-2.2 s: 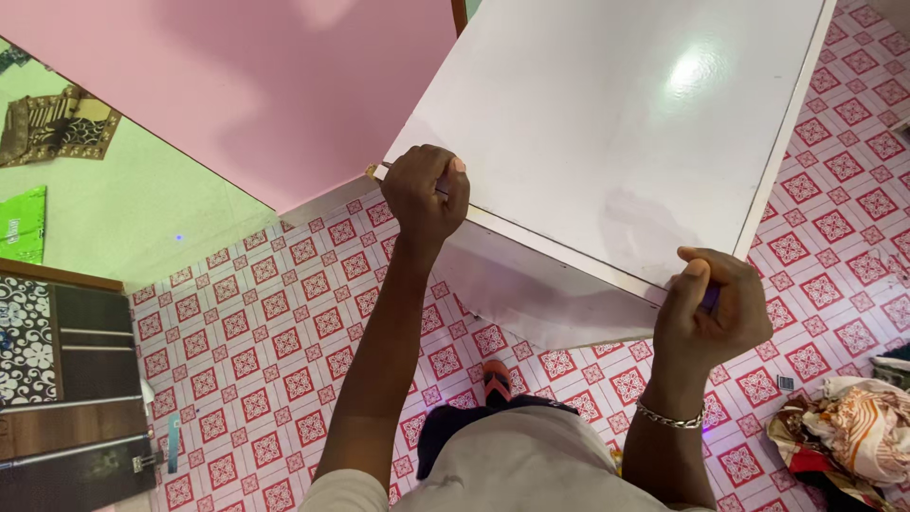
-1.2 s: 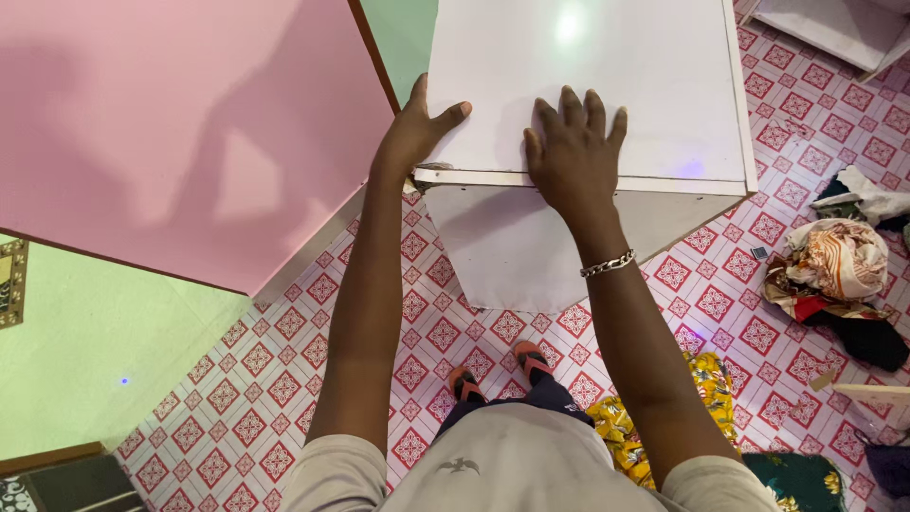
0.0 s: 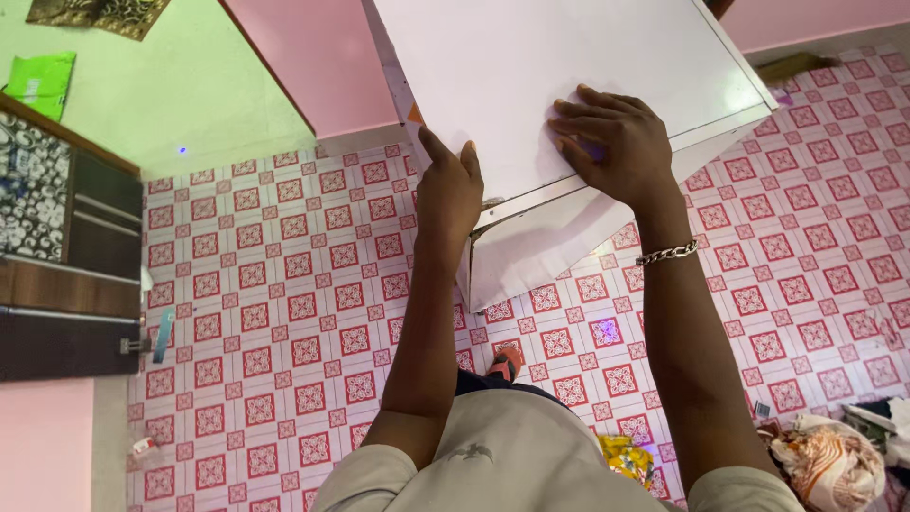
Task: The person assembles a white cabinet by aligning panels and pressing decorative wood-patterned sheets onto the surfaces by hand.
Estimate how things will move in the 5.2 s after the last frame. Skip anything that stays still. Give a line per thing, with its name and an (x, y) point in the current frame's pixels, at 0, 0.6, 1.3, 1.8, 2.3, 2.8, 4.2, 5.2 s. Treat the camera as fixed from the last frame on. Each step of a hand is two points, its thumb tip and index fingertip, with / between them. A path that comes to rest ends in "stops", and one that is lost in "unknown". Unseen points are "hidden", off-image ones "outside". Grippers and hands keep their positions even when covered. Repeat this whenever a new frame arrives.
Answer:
white cabinet with open shelves: (555, 107) (551, 93) (466, 96) (443, 46) (462, 7) outside outside outside
left hand: (470, 147)/(419, 133) (509, 149)/(444, 127) (445, 180)/(415, 125) (383, 86)/(399, 56) outside outside outside outside
right hand: (562, 135)/(558, 123) (624, 94)/(612, 109) (478, 173)/(523, 141) (388, 106)/(450, 68) (379, 41)/(439, 2) outside (200, 15)/outside outside

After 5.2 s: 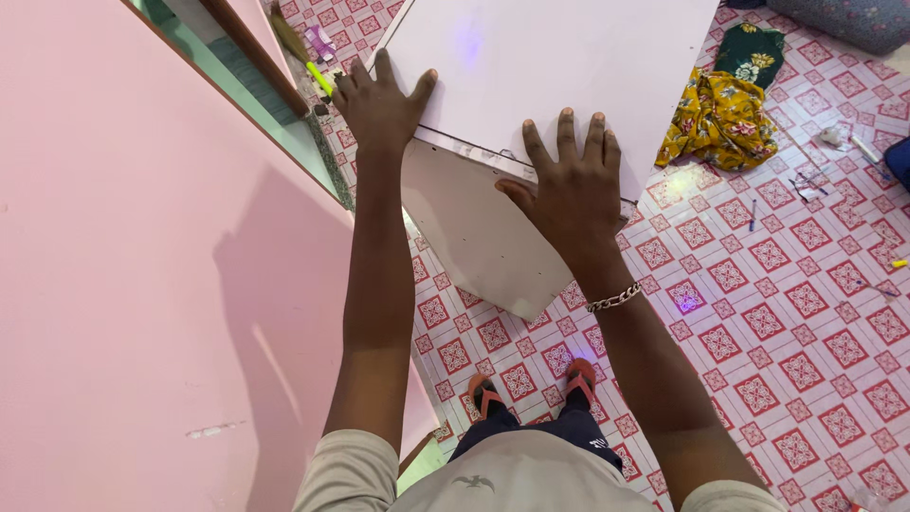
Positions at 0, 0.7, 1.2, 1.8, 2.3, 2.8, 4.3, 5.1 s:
white cabinet with open shelves: (540, 121) (514, 152) (456, 179) (428, 191) (418, 191) (363, 230) (343, 250) (323, 191)
left hand: (435, 78)/(379, 53) (403, 137)/(350, 116) (372, 244)/(314, 238) (385, 280)/(329, 282) (399, 250)/(362, 247) (305, 309)/(279, 297) (305, 295)/(237, 288) (555, 240)/(548, 231)
right hand: (494, 185)/(530, 122) (511, 222)/(529, 156) (507, 231)/(496, 172) (467, 244)/(466, 177) (455, 249)/(456, 177) (371, 321)/(384, 250) (394, 310)/(376, 266) (540, 259)/(523, 243)

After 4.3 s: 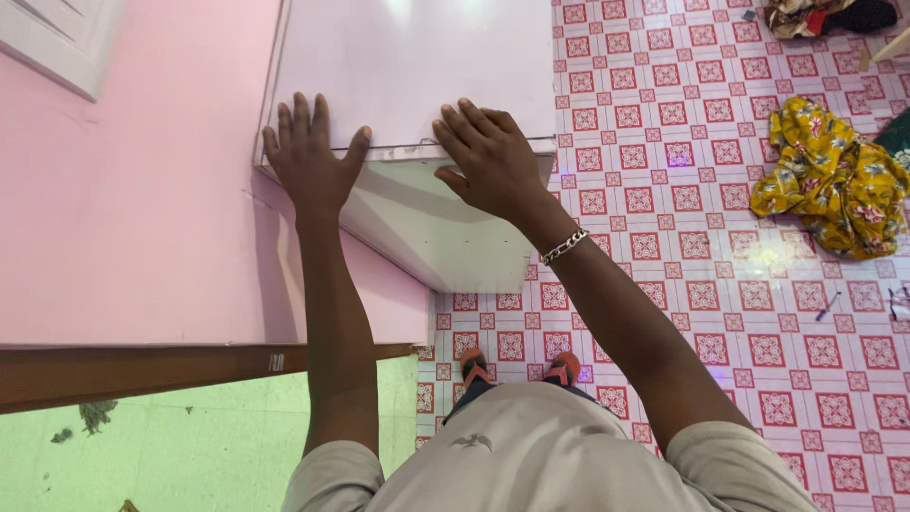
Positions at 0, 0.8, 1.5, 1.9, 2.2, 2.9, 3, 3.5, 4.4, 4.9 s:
white cabinet with open shelves: (415, 121) (421, 56) (421, 56) (421, 56) outside (449, 14) (450, 12) (468, 8) stops
left hand: (368, 131)/(317, 101) (607, 175)/(606, 165) (580, 124)/(578, 121) (598, 83)/(591, 92) (517, 61)/(495, 79) (483, 93)/(454, 144) (490, 89)/(463, 138) (517, 81)/(500, 122) (572, 104)/(523, 128) (582, 96)/(525, 119)
right hand: (436, 175)/(438, 126) (585, 200)/(577, 178) (527, 16)/(525, 10) (566, 34)/(532, 12) (531, 1)/outside (530, 9)/outside (537, 4)/outside outside (556, 84)/(512, 60) (551, 70)/(508, 61)

